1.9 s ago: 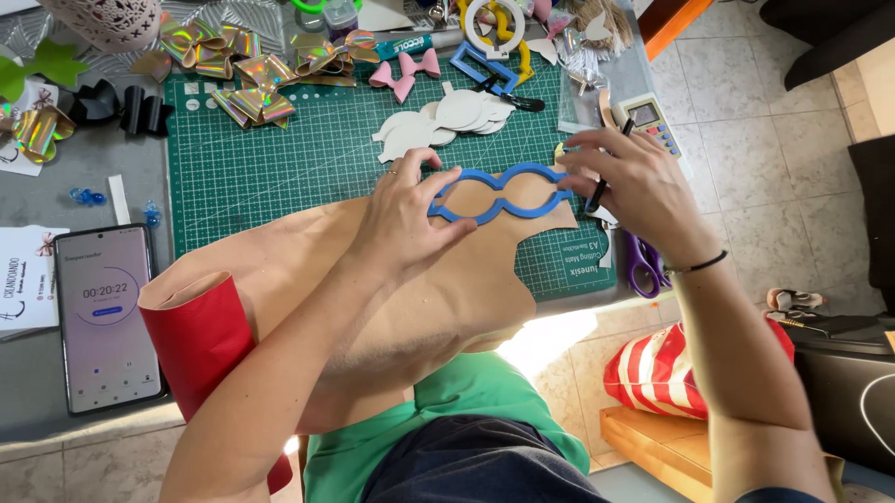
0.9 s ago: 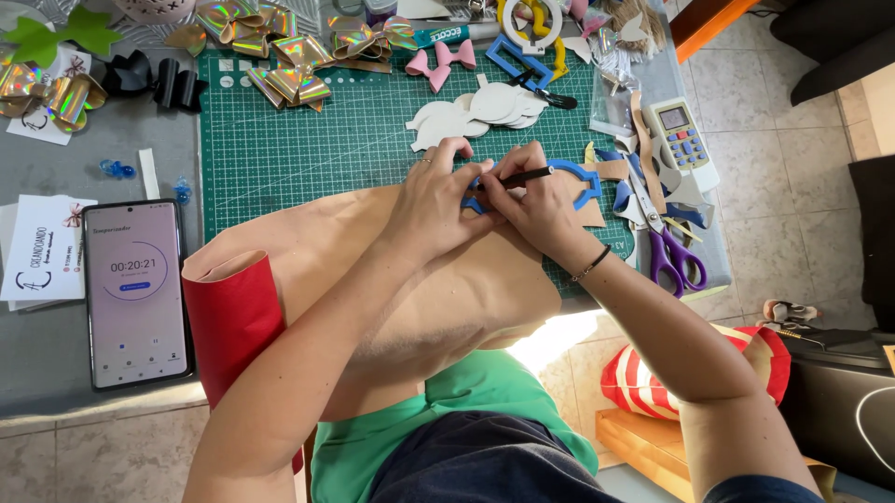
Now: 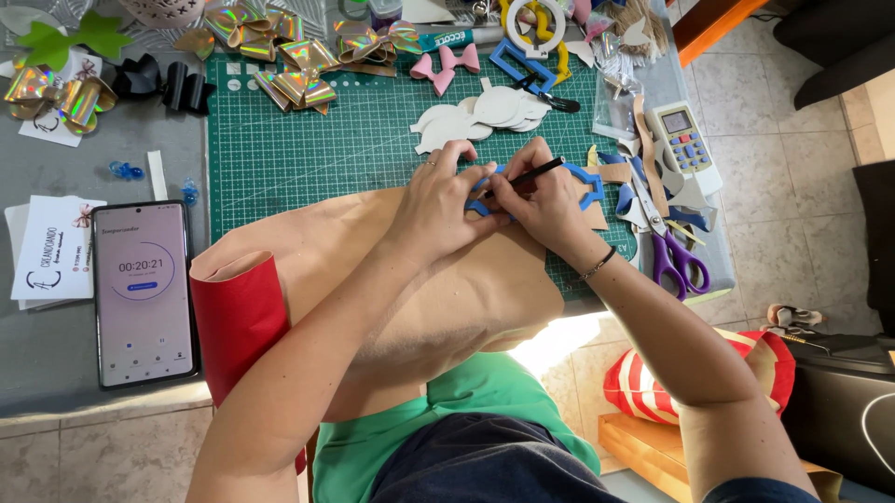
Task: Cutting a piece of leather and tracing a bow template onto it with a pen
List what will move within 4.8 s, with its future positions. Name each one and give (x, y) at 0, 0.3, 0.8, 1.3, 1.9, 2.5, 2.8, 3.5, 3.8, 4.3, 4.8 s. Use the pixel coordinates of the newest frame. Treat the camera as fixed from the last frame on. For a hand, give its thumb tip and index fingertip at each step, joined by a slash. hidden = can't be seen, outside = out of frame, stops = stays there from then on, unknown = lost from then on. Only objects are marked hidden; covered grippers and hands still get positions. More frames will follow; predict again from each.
black pen: (523, 177) (531, 169) (534, 173) (571, 190) (543, 180) (544, 177) (562, 155) (582, 145) (576, 155) (618, 197) (610, 188)
left hand: (503, 217)/(490, 166) (505, 219)/(490, 169) (510, 220)/(491, 166) (513, 221)/(491, 167) (509, 220)/(491, 167) (508, 221)/(491, 167) (512, 221)/(491, 166) (509, 221)/(493, 166) (509, 221)/(493, 166) (510, 221)/(493, 168) (565, 214)/(543, 159)
right hand: (496, 177)/(518, 177) (500, 167)/(523, 168) (506, 169)/(528, 168) (546, 180)/(567, 186) (511, 182)/(533, 180) (512, 190)/(529, 181) (535, 179)/(549, 167) (550, 154)/(567, 147) (547, 159)/(564, 154) (574, 209)/(577, 158) (569, 219)/(575, 168)

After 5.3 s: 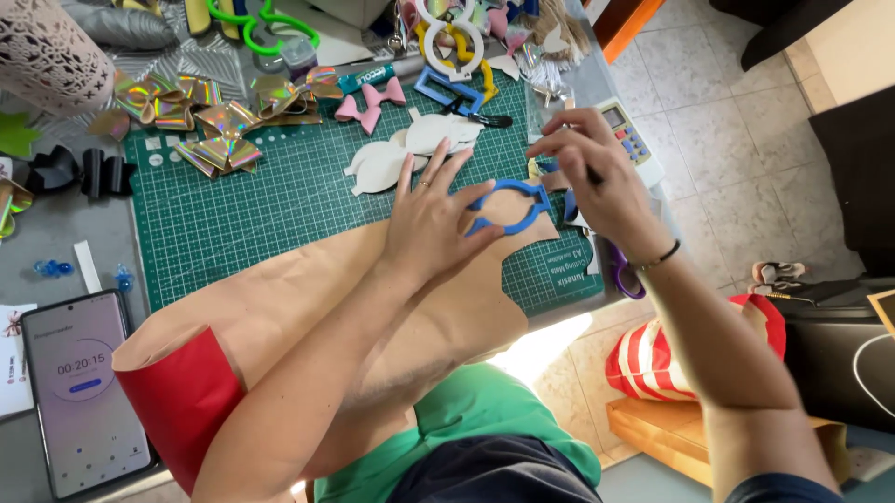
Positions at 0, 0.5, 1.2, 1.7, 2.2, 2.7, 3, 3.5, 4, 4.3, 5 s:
black pen: (589, 169) (532, 194) (550, 189) (574, 195) (573, 193) (572, 195) (569, 188) (533, 198) (550, 181) (554, 161) (565, 191)
left hand: (510, 233)/(491, 184) (511, 232)/(491, 182) (510, 233)/(491, 184) (513, 233)/(491, 183) (510, 231)/(491, 184) (511, 233)/(492, 183) (512, 234)/(491, 182) (507, 230)/(491, 182) (511, 232)/(491, 181) (511, 233)/(492, 182) (500, 217)/(489, 188)
right hand: (563, 148)/(532, 153) (502, 195)/(523, 193) (523, 185)/(540, 185) (549, 189)/(569, 190) (548, 193)/(565, 191) (549, 194)/(564, 192) (543, 193)/(559, 187) (505, 202)/(522, 197) (524, 203)/(539, 188) (531, 187)/(543, 173) (538, 181)/(517, 165)

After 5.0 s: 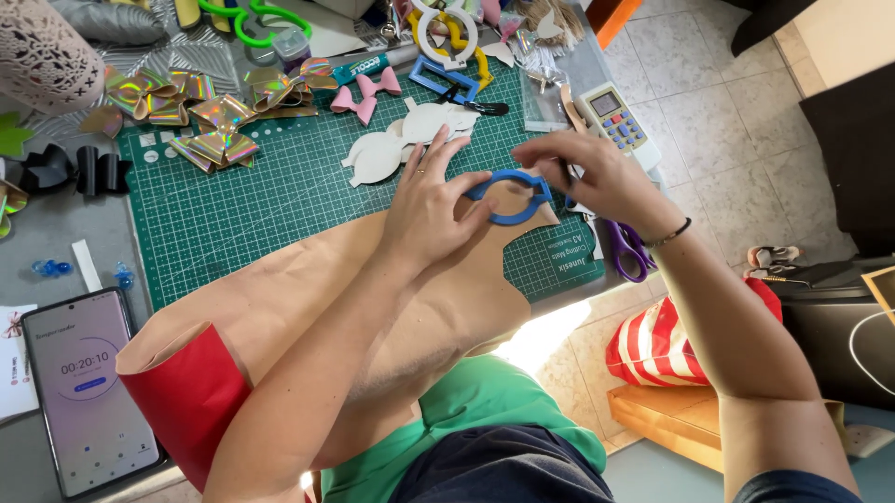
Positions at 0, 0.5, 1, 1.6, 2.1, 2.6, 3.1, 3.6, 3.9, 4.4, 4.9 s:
blue bow template: (478, 201) (479, 204) (481, 204) (458, 260) (444, 243) (342, 241) (341, 244) (339, 249) stops
black pen: (565, 173) (543, 187) (551, 187) (522, 214) (514, 215) (414, 220) stops
left hand: (500, 203)/(488, 174) (452, 210)/(434, 213) (408, 305)/(365, 243) (408, 324)/(400, 249) (347, 284)/(327, 235) (335, 276)/(308, 216) (349, 227)/(312, 198) (328, 307)/(274, 240) (321, 298)/(276, 244) (321, 292)/(276, 240) (323, 294)/(279, 233)
right hand: (537, 164)/(516, 149) (512, 233)/(498, 171) (517, 232)/(507, 167) (497, 256)/(476, 198) (488, 266)/(469, 200) (383, 272)/(368, 182) (384, 267)/(374, 194) (383, 270)/(368, 187) (380, 268)/(362, 184) (381, 271)/(361, 188) (380, 273)/(365, 196)

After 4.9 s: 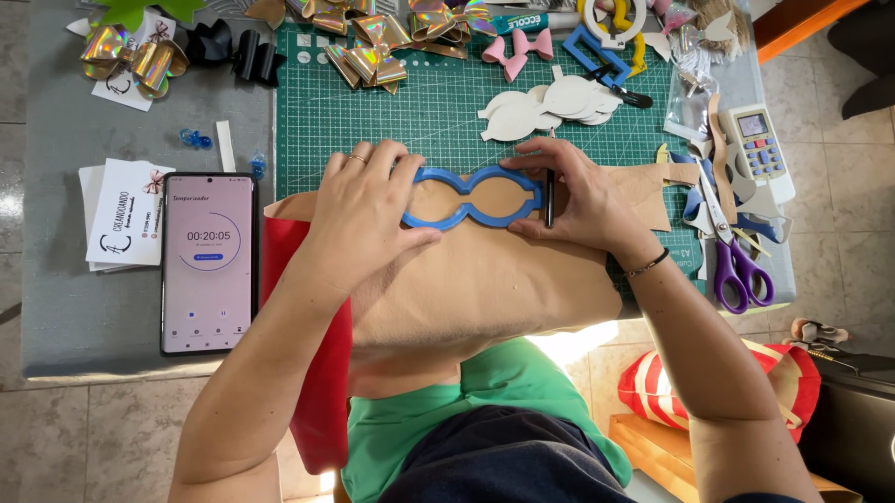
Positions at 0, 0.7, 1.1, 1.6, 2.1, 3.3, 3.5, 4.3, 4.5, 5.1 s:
black pen: (550, 189) (557, 186) (555, 187) (555, 185) (466, 183) (447, 195) (446, 192) (477, 148) (483, 148) (490, 146)
left hand: (435, 236)/(417, 165) (439, 235)/(415, 175) (438, 236)/(422, 176) (440, 237)/(426, 177) (447, 236)/(424, 176) (419, 222)/(418, 176) (422, 226)/(421, 176) (446, 240)/(424, 178) stops
right hand: (503, 231)/(515, 151) (512, 229)/(528, 142) (509, 231)/(523, 150) (507, 224)/(516, 162) (443, 201)/(456, 181) (413, 202)/(430, 193) (419, 196)/(438, 191) (456, 167)/(465, 154) (461, 167)/(469, 154) (460, 160)/(461, 147)

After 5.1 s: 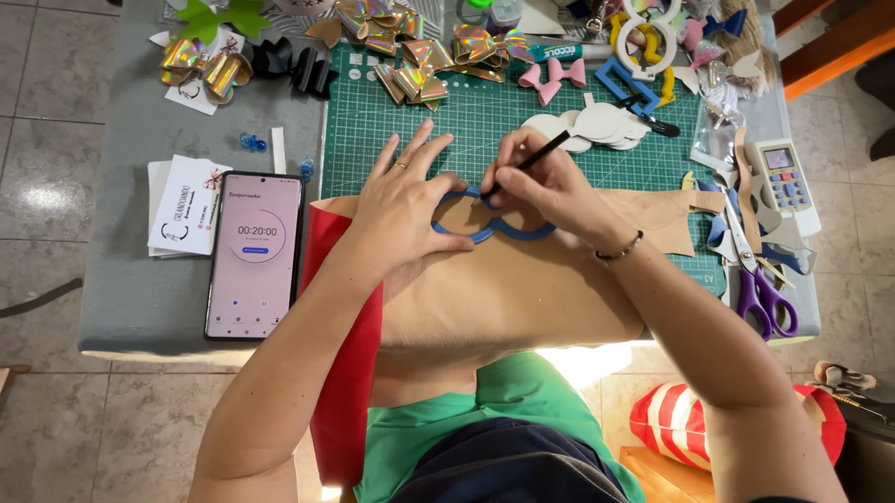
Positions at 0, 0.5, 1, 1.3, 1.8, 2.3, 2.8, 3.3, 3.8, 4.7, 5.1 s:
black pen: (527, 163) (487, 194) (496, 198) (530, 211) (545, 208) (587, 221) (580, 218) (618, 214) (559, 193) (593, 202) (600, 200)
left hand: (475, 249)/(460, 189) (473, 249)/(456, 192) (474, 250)/(458, 190) (474, 249)/(461, 191) (477, 249)/(462, 191) (474, 250)/(461, 191) (529, 243)/(516, 180) stops
right hand: (498, 175)/(499, 163) (456, 207)/(473, 196) (464, 198)/(482, 193) (494, 205)/(515, 204) (512, 200)/(530, 202) (537, 227)/(545, 178) (531, 240)/(542, 189) (591, 191)/(562, 193) (520, 201)/(540, 196) (564, 199)/(585, 196) (574, 198)/(592, 198)

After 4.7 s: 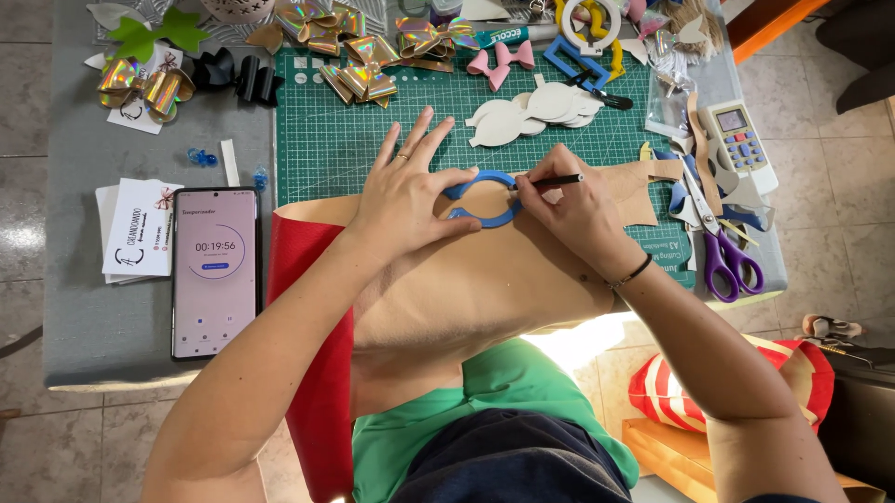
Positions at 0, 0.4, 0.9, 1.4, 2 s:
black pen: (548, 182) (554, 179) (525, 182) (513, 184) (536, 143)
right hand: (519, 181)/(540, 176) (529, 180)/(547, 177) (484, 192)/(503, 187) (472, 195)/(490, 189) (512, 173)/(525, 165)

